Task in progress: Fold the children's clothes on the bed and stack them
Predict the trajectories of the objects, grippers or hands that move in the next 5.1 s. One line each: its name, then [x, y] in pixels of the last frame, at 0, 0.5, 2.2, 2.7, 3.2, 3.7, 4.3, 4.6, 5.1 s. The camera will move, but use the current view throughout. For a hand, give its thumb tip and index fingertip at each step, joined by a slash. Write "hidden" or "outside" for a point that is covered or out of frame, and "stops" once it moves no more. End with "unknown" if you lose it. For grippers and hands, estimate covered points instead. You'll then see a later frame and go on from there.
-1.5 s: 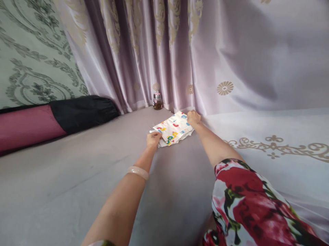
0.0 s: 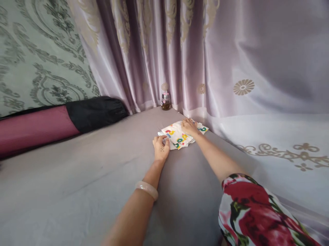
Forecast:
white long-sleeved baby shirt with small prints: hidden hidden hidden hidden hidden outside [35, 186] [66, 176] [84, 171]
left hand: [168, 140]/[168, 138] [162, 141]/[163, 137] [35, 195]/[44, 188] outside outside outside [48, 156]/[31, 146] [73, 153]/[73, 143] [84, 154]/[96, 149]
right hand: [180, 123]/[180, 122] [171, 129]/[171, 127] unknown

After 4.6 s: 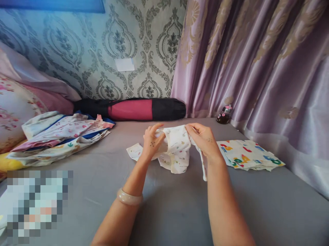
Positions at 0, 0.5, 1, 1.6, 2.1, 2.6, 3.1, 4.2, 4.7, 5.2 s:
white long-sleeved baby shirt with small prints: [174, 146] [176, 148] [171, 151] [176, 147] [175, 146] [174, 145] [174, 145] [162, 153] [144, 198] [151, 145]
left hand: [163, 133]/[164, 126] [171, 137]/[176, 136] [173, 138]/[175, 140] [167, 148]/[165, 146] [159, 144]/[158, 141] [158, 134]/[160, 133] [159, 139]/[161, 134] [140, 130]/[141, 131] [123, 128]/[121, 131] [128, 111]/[129, 112]
right hand: [186, 126]/[183, 128] [189, 131]/[186, 133] [175, 137]/[172, 138] [191, 130]/[191, 133] [193, 129]/[193, 132] [192, 130]/[191, 133] [192, 130]/[191, 133] [183, 132]/[181, 133] [181, 129]/[186, 133] [185, 111]/[183, 115]

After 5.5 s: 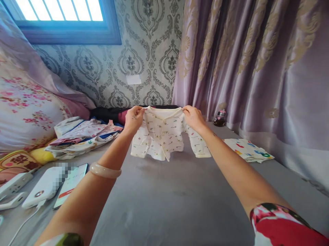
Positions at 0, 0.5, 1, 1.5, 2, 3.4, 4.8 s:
white long-sleeved baby shirt with small prints: [164, 133] [160, 136] [159, 174] [163, 170] [161, 158] [160, 151] [161, 153]
left hand: [144, 109]/[144, 112] [134, 118]/[134, 119] [139, 135]/[135, 135] [148, 144]/[149, 143] [151, 136]/[148, 137] [123, 142]/[122, 142] [153, 143]/[153, 139]
right hand: [184, 110]/[180, 111] [180, 116]/[178, 118] [171, 134]/[174, 138] [175, 143]/[176, 145] [171, 137]/[172, 138] [196, 144]/[195, 142] [171, 138]/[169, 135]

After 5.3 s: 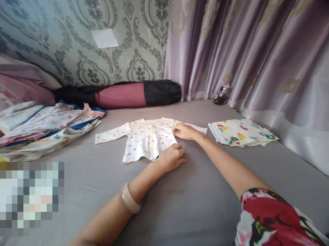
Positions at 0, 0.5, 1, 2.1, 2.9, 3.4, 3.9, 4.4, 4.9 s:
left hand: [186, 161]/[185, 157] [180, 155]/[180, 156] [183, 155]/[182, 157] [132, 148]/[127, 146] [125, 153]/[124, 142] [122, 155]/[125, 144] [148, 158]/[147, 153] [152, 156]/[152, 160] [125, 140]/[122, 139]
right hand: [175, 134]/[173, 133] [178, 130]/[174, 132] [173, 128]/[170, 130] [153, 140]/[154, 135] [150, 150]/[148, 141] [152, 163]/[152, 157] [150, 150]/[155, 153] [150, 143]/[153, 148] [152, 148]/[148, 140]

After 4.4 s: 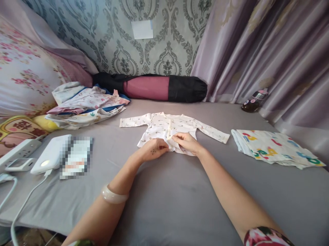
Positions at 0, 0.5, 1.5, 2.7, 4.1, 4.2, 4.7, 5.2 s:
left hand: [170, 149]/[169, 153] [145, 129]/[142, 128] [168, 122]/[170, 121] [194, 125]/[194, 121] [167, 123]/[166, 118] [161, 124]/[160, 119] [163, 126]/[168, 119] [167, 128]/[169, 122]
right hand: [171, 137]/[171, 142] [170, 142]/[167, 134] [170, 149]/[166, 139] [220, 107]/[220, 108] [193, 108]/[192, 109] unknown

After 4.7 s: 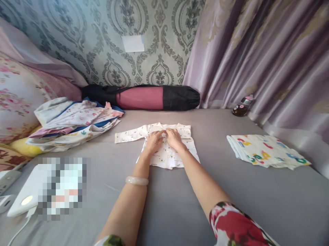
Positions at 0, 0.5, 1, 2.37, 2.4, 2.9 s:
left hand: [161, 138]/[165, 131] [165, 140]/[166, 134] [165, 139]/[166, 134] [157, 133]/[158, 129] [155, 132]/[157, 129] [130, 130]/[128, 127]
right hand: [168, 135]/[163, 133] [173, 132]/[176, 126] [178, 133]/[183, 127] [165, 130]/[169, 125] [165, 130]/[169, 125] [156, 130]/[158, 124]

